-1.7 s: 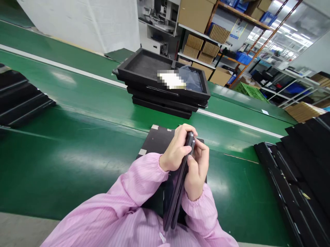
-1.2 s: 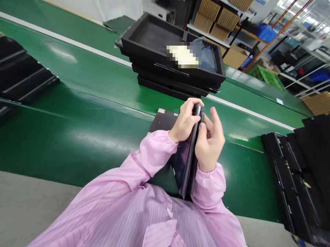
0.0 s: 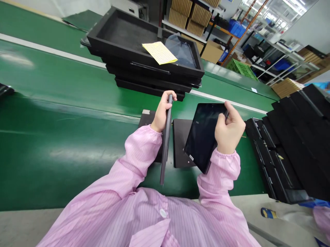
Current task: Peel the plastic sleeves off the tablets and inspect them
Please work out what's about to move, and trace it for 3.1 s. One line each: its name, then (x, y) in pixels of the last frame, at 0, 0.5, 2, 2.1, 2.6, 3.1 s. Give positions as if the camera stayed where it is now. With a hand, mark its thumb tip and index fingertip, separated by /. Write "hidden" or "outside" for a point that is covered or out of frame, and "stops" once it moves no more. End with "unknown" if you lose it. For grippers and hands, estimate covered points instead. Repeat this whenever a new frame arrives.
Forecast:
gray tablet in clear plastic sleeve: (167, 140) (162, 138) (168, 144) (168, 144) (169, 145) (154, 149)
gray tablet in clear plastic sleeve: (205, 134) (229, 141) (178, 140) (176, 141) (180, 141) (162, 143)
left hand: (172, 102)/(172, 98) (162, 97)/(159, 97) (175, 107)/(178, 96) (176, 107)/(178, 92) (179, 110)/(190, 96) (158, 109)/(170, 95)
right hand: (223, 114)/(227, 99) (240, 135)/(240, 132) (180, 126)/(177, 115) (180, 127)/(177, 116) (179, 121)/(182, 102) (153, 134)/(163, 105)

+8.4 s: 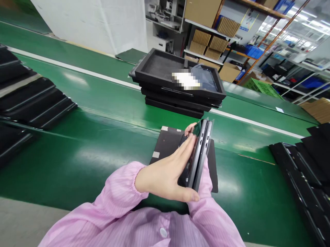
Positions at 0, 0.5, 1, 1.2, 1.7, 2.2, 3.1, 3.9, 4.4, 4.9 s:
gray tablet in clear plastic sleeve: (194, 159) (193, 161) (191, 168) (190, 172) (188, 174) (186, 180) (185, 182) hidden hidden hidden
gray tablet in clear plastic sleeve: (203, 158) (202, 160) (200, 168) (200, 171) (199, 176) (196, 184) (194, 188) (176, 148) (177, 143) (176, 143)
left hand: (202, 206)/(199, 135) (198, 204)/(197, 135) (191, 219)/(195, 139) (190, 223)/(193, 145) (196, 200)/(192, 142) (188, 189)/(196, 137) (191, 192)/(191, 138) (168, 162)/(170, 154) (170, 164)/(172, 156) (169, 165)/(173, 157)

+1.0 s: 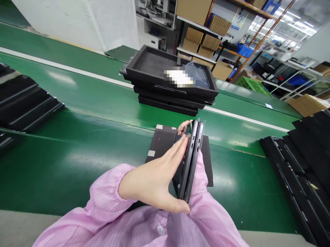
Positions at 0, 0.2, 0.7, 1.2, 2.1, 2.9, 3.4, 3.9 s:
gray tablet in clear plastic sleeve: (186, 163) (185, 167) (183, 169) (181, 175) (180, 177) hidden hidden hidden
gray tablet in clear plastic sleeve: (194, 162) (194, 165) (192, 170) (189, 177) (188, 182) (171, 146) (172, 141) (171, 140)
left hand: (187, 212)/(189, 135) (186, 216)/(188, 141) (190, 193)/(186, 137) (183, 184)/(189, 132) (186, 186)/(185, 134) (164, 160)/(166, 152) (166, 161)/(168, 154) (165, 163)/(169, 154)
right hand: (185, 116)/(176, 124) (194, 118)/(181, 132) (190, 120)/(180, 134) (186, 122)/(176, 136) (180, 124)/(172, 131) (190, 145)/(192, 144) (143, 179)/(135, 185) (136, 210)/(143, 211)

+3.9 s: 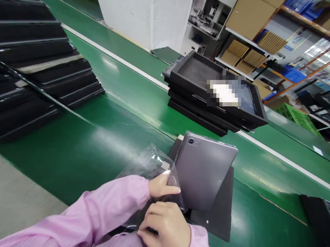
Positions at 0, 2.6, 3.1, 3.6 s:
gray tablet in clear plastic sleeve: (202, 172) (233, 212) (242, 209) (242, 209)
right hand: (135, 239)/(142, 243) (199, 221)/(196, 202) (198, 214)/(201, 200) (213, 191)/(211, 189)

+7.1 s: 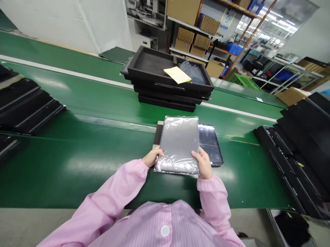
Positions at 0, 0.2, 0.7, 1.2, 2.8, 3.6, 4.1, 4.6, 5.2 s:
gray tablet in clear plastic sleeve: (178, 145) (191, 140) (167, 142) (170, 144) hidden hidden hidden hidden hidden
gray tablet in clear plastic sleeve: (209, 144) (209, 144) (209, 144) (205, 144) (175, 142) (232, 155) (253, 147) (256, 147) (255, 152)
black foam pad with tape patches: (158, 136) (158, 136) (158, 136) (166, 168) hidden hidden hidden hidden hidden
left hand: (163, 155)/(167, 147) (170, 148)/(171, 135) (161, 140)/(161, 138) (162, 141)/(159, 136) (160, 144)/(154, 137) (225, 163)/(212, 147) (250, 157)/(239, 142) (248, 158)/(243, 146) (234, 139)/(235, 141)
right hand: (191, 151)/(187, 146) (193, 144)/(190, 137) (196, 148)/(193, 144) (210, 150)/(215, 150) (181, 147)/(187, 145) (246, 167)/(246, 167) (271, 158)/(272, 159) (271, 158)/(273, 159) (248, 165)/(252, 168)

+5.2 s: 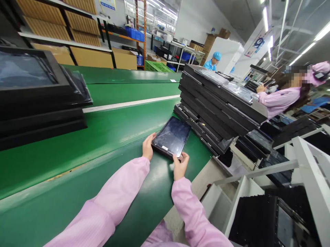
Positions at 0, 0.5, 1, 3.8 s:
gray tablet in clear plastic sleeve: (173, 137) (172, 131) (173, 129) hidden
left hand: (152, 134)/(157, 133) (145, 122)/(157, 126) (144, 117)/(157, 124) unknown
right hand: (175, 151)/(181, 149) (179, 139)/(182, 137) (171, 138)/(181, 137) outside

